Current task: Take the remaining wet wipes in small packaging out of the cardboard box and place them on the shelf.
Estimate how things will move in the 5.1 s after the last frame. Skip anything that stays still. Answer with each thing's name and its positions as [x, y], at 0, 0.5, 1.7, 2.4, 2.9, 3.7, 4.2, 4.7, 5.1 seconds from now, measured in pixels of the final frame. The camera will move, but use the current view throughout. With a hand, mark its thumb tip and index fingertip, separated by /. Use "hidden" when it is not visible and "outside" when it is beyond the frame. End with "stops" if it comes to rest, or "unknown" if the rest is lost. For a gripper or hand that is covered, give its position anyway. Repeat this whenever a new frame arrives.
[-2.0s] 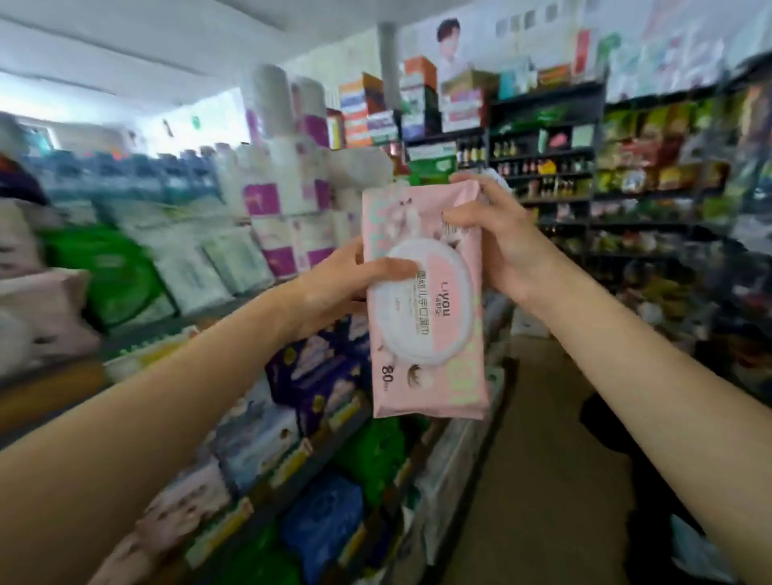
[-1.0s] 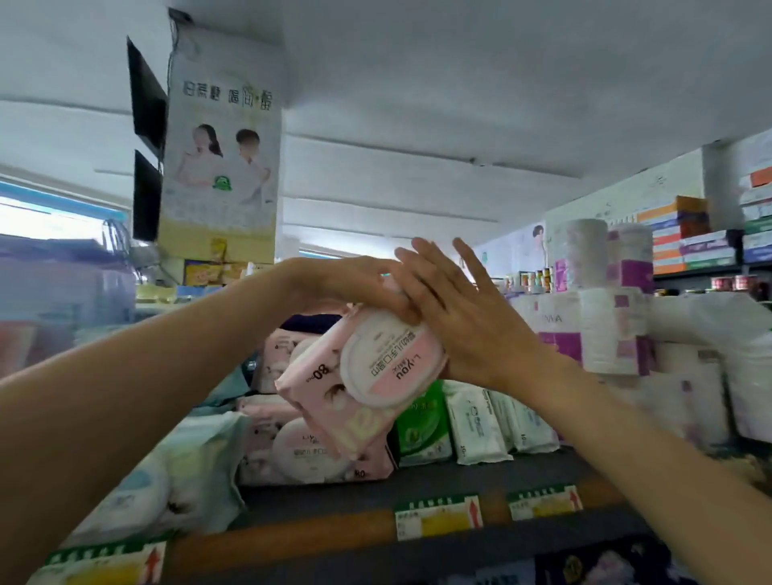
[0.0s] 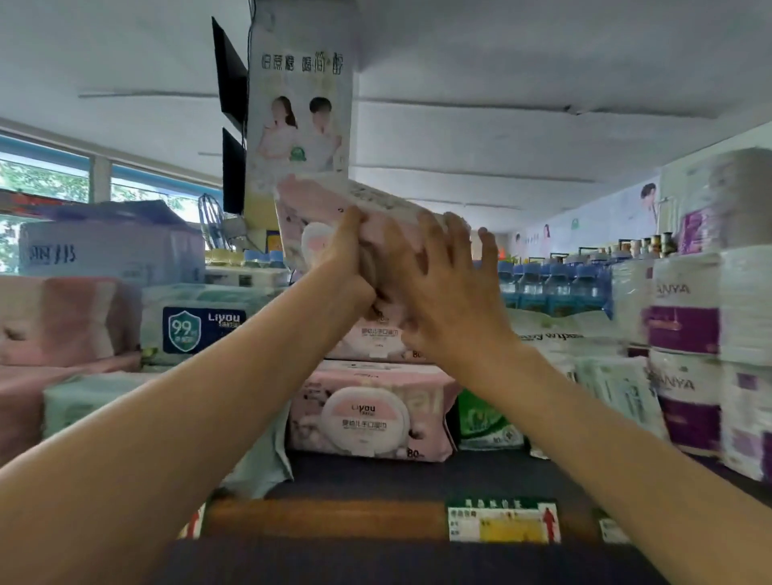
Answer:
pink Liyou wet wipes pack: [362, 241] [380, 297] hidden hidden hidden hidden hidden [370, 336] [370, 336]
teal Liyou wet wipes pack: hidden hidden hidden hidden hidden hidden hidden [632, 312] [574, 237]
left hand: [375, 206]/[388, 244] [422, 312]/[424, 322] unknown
right hand: [401, 322]/[392, 221] [458, 307]/[436, 272] unknown

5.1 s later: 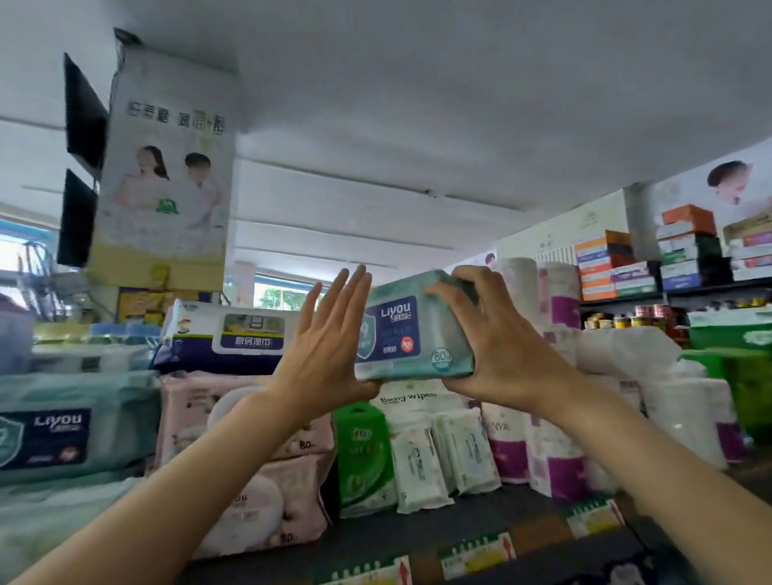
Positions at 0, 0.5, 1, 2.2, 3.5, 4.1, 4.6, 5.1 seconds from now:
teal Liyou wet wipes pack: [410, 328] [302, 274] [106, 281] outside hidden hidden hidden hidden
left hand: [384, 389]/[370, 274] [350, 301]/[294, 294] [118, 264]/[154, 304] [28, 402]/outside outside unknown
right hand: [430, 379]/[425, 285] [343, 353]/[348, 272] [160, 375]/[173, 250] [15, 377]/outside unknown

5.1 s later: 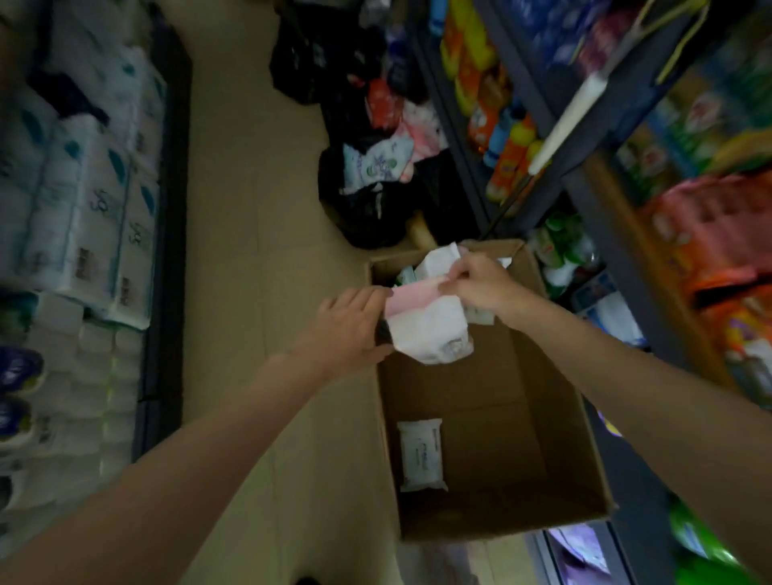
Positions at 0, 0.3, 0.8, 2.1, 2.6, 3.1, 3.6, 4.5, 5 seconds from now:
pink Liyou wet wipes pack: [428, 321] [210, 242] hidden hidden hidden hidden hidden hidden hidden
left hand: [395, 333]/[393, 275] [74, 378]/outside unknown
right hand: [436, 286]/[440, 291] [74, 178]/[104, 177] unknown

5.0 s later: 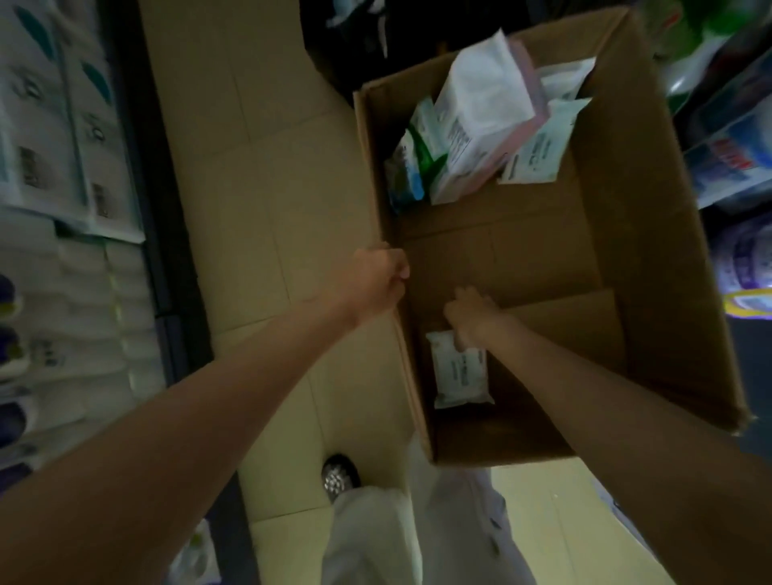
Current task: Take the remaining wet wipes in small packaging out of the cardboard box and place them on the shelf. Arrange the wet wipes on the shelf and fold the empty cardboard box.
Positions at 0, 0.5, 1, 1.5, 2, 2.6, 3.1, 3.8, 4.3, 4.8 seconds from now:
left hand: [393, 275]/[402, 268] [385, 274]/[398, 265] [426, 267]/[435, 263] unknown
right hand: [459, 340]/[449, 314] [469, 336]/[459, 326] [475, 328]/[475, 331] unknown

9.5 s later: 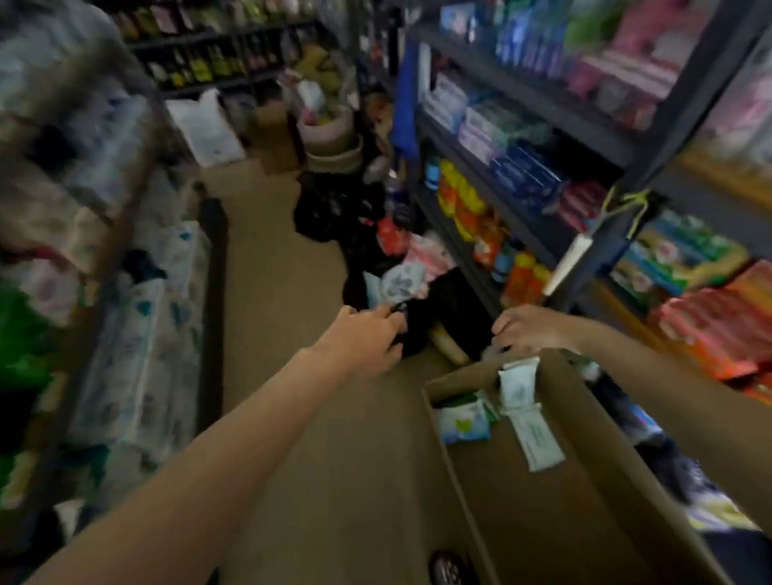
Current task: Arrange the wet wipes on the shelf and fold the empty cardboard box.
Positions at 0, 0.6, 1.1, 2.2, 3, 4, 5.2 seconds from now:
small white wipes packet: [519, 381] [510, 390] [515, 396] outside hidden hidden hidden
small white wipes packet: hidden [516, 385] [519, 398] outside hidden hidden hidden
left hand: [400, 338]/[398, 319] [465, 373]/[463, 374] [481, 378]/[481, 375] outside unknown
right hand: [498, 340]/[499, 341] [518, 391]/[511, 365] [525, 369]/[520, 371] outside unknown

